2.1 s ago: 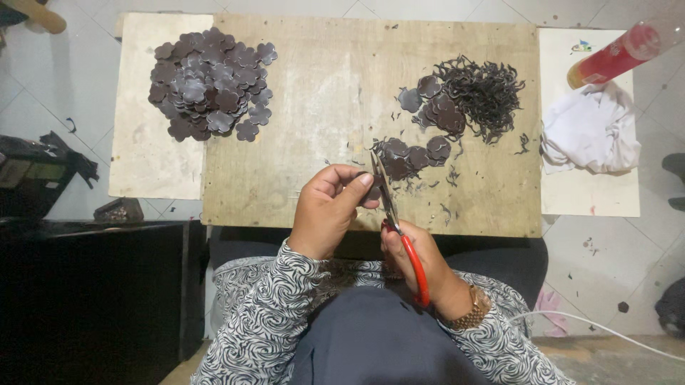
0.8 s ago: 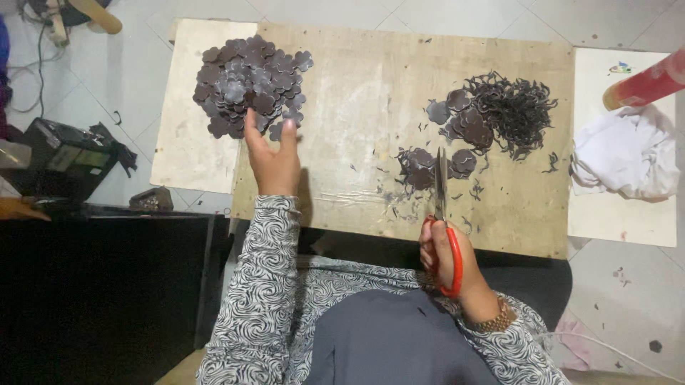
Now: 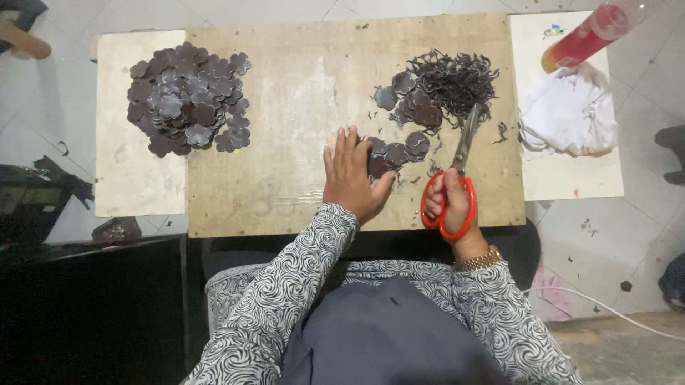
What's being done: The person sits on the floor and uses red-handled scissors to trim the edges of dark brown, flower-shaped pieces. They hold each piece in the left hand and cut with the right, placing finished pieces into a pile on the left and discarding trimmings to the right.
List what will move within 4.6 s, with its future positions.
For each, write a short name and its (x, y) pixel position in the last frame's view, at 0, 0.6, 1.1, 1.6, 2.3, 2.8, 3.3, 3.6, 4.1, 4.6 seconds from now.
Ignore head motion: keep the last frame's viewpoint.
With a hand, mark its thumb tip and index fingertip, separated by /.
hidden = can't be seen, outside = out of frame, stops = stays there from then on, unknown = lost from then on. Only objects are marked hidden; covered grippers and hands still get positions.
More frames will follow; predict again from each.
red-handled scissors: (457, 171) (462, 177) (462, 178) (458, 183) (456, 179) (449, 198) (431, 222) (424, 216) (429, 219) (395, 241)
dark brown flower-shaped piece: hidden (374, 181) (371, 182) (365, 186) (358, 175) (376, 204) (353, 207) (367, 215) (359, 198) (342, 189)
left hand: (392, 177)/(364, 140) (383, 195)/(369, 175) (373, 196)/(364, 172) (364, 199)/(359, 175) (345, 181)/(349, 163) (360, 213)/(360, 177) (332, 206)/(367, 176) (348, 211)/(377, 182) (347, 198)/(361, 187) (347, 197)/(351, 183)
right hand: (455, 169)/(440, 189) (451, 176)/(442, 195) (449, 178)/(439, 195) (446, 180)/(438, 198) (439, 175)/(433, 194) (385, 212)/(408, 197) (386, 224)/(398, 222) (380, 227)/(398, 224) (389, 238)/(393, 227) (369, 258)/(373, 243)

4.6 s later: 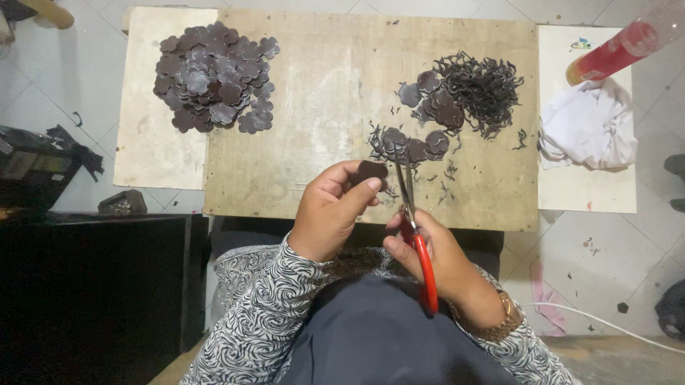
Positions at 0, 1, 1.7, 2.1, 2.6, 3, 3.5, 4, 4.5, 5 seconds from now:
red-handled scissors: (413, 230) (404, 230) (400, 232) stops
dark brown flower-shaped piece: (370, 174) (376, 192) (372, 196) (369, 195) (365, 194) (361, 191) (372, 180) (372, 186) stops
left hand: (375, 183)/(378, 170) (376, 195)/(378, 195) (376, 202)/(372, 186) (373, 202)/(367, 179) (371, 202)/(359, 178) (368, 201)/(356, 178) (373, 190)/(375, 194) (372, 193)/(376, 197) stops
right hand: (387, 243)/(391, 230) (390, 244)/(380, 231) (388, 248)/(387, 249) (387, 245)/(389, 250) (384, 244)/(388, 252) (382, 241)/(386, 250) (388, 238)/(386, 245) (390, 240)/(385, 247) (390, 243)/(390, 252) (389, 245)/(390, 253)

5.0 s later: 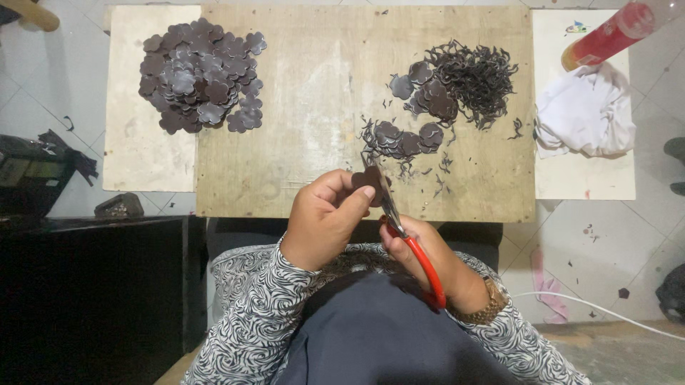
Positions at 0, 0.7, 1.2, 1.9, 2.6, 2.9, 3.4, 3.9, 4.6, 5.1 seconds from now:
dark brown flower-shaped piece: (367, 183) (372, 186) (370, 186) (374, 189) (374, 190) (378, 191) (378, 193) (381, 198) (381, 194) (379, 191)
left hand: (367, 191)/(372, 193) (372, 196)/(371, 201) (371, 195)/(372, 192) (376, 199)/(377, 192) (374, 192)/(375, 188) (376, 195)/(377, 192) (379, 198)/(381, 194) (380, 202)/(382, 199) (378, 197)/(381, 192) (375, 191)/(379, 187)
right hand: (391, 241)/(392, 250) (391, 247)/(385, 250) (392, 246)/(390, 251) (397, 249)/(383, 249) (400, 247)/(383, 248) (406, 251)/(379, 247) (402, 244)/(382, 246) (399, 240)/(387, 250) (392, 236)/(386, 244) (396, 232)/(390, 248)

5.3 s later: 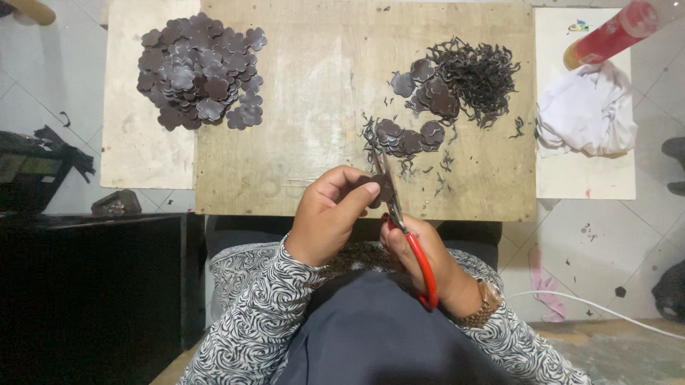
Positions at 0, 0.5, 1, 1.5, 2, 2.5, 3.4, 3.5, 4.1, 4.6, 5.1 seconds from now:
dark brown flower-shaped piece: (375, 188) (363, 186) (355, 181) (353, 174) (357, 181) (364, 177) (357, 185) (357, 185) (358, 188) (363, 186) (369, 191)
left hand: (371, 189)/(374, 188) (362, 185)/(365, 188) (355, 182)/(358, 184) (355, 180)/(358, 185) (360, 186)/(363, 192) (368, 180)/(372, 186) (364, 196)/(352, 173) (363, 196)/(349, 172) (362, 198)/(344, 174) (364, 197)/(352, 176) (371, 194)/(367, 190)
right hand: (393, 233)/(388, 248) (386, 233)/(388, 247) (383, 232)/(386, 246) (382, 235)/(383, 243) (381, 241)/(382, 248) (387, 226)/(383, 241) (382, 246)/(384, 249) (381, 246)/(384, 249) (381, 247)/(386, 251) (384, 248)/(381, 246) (393, 250)/(374, 238)

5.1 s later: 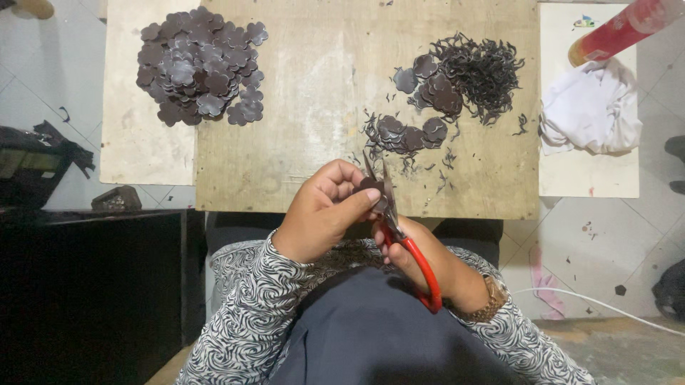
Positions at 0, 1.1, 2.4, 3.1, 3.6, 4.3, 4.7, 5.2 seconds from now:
red-handled scissors: (394, 227) (394, 225) (476, 183) (478, 186) (488, 165) (473, 183) (419, 218) (407, 221)
dark brown rounded piece: hidden hidden hidden hidden (429, 177) (404, 169) (393, 162) (386, 169)
left hand: (371, 193)/(368, 189) (364, 190)/(361, 174) (417, 196)/(378, 133) (425, 149)/(424, 135) (416, 165)/(420, 145) (393, 172)/(397, 167) (388, 168)/(390, 159) (383, 173)/(377, 169)
right hand: (393, 252)/(374, 238) (389, 246)/(373, 238) (482, 182)/(448, 194) (481, 188)/(452, 202) (438, 182)/(454, 178) (421, 200)/(431, 197) (393, 239)/(390, 221) (386, 243)/(373, 228)

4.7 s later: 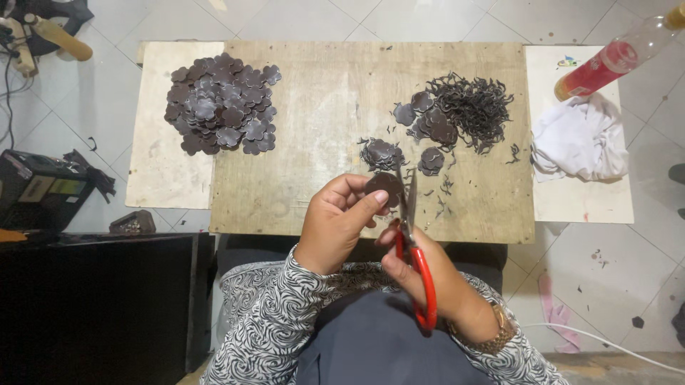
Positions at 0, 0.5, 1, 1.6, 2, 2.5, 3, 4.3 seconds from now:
red-handled scissors: (409, 241) (396, 243) (394, 243) (400, 242) (400, 240) (401, 238) (398, 239) (394, 238)
dark brown rounded piece: (384, 190) (378, 197) (376, 199) (381, 198) (380, 197) (376, 194) (370, 192) (369, 191)
left hand: (379, 196)/(381, 188) (375, 201)/(369, 197) (373, 204)/(366, 205) (379, 202)/(371, 205) (377, 202)/(372, 201) (374, 198)/(369, 197) (370, 197)/(363, 191) (368, 195)/(358, 175)
right hand: (385, 260)/(384, 243) (376, 263)/(367, 250) (382, 264)/(368, 248) (397, 254)/(379, 260) (395, 251)/(385, 260) (397, 248)/(390, 263) (390, 250)/(387, 261) (388, 248)/(386, 260)

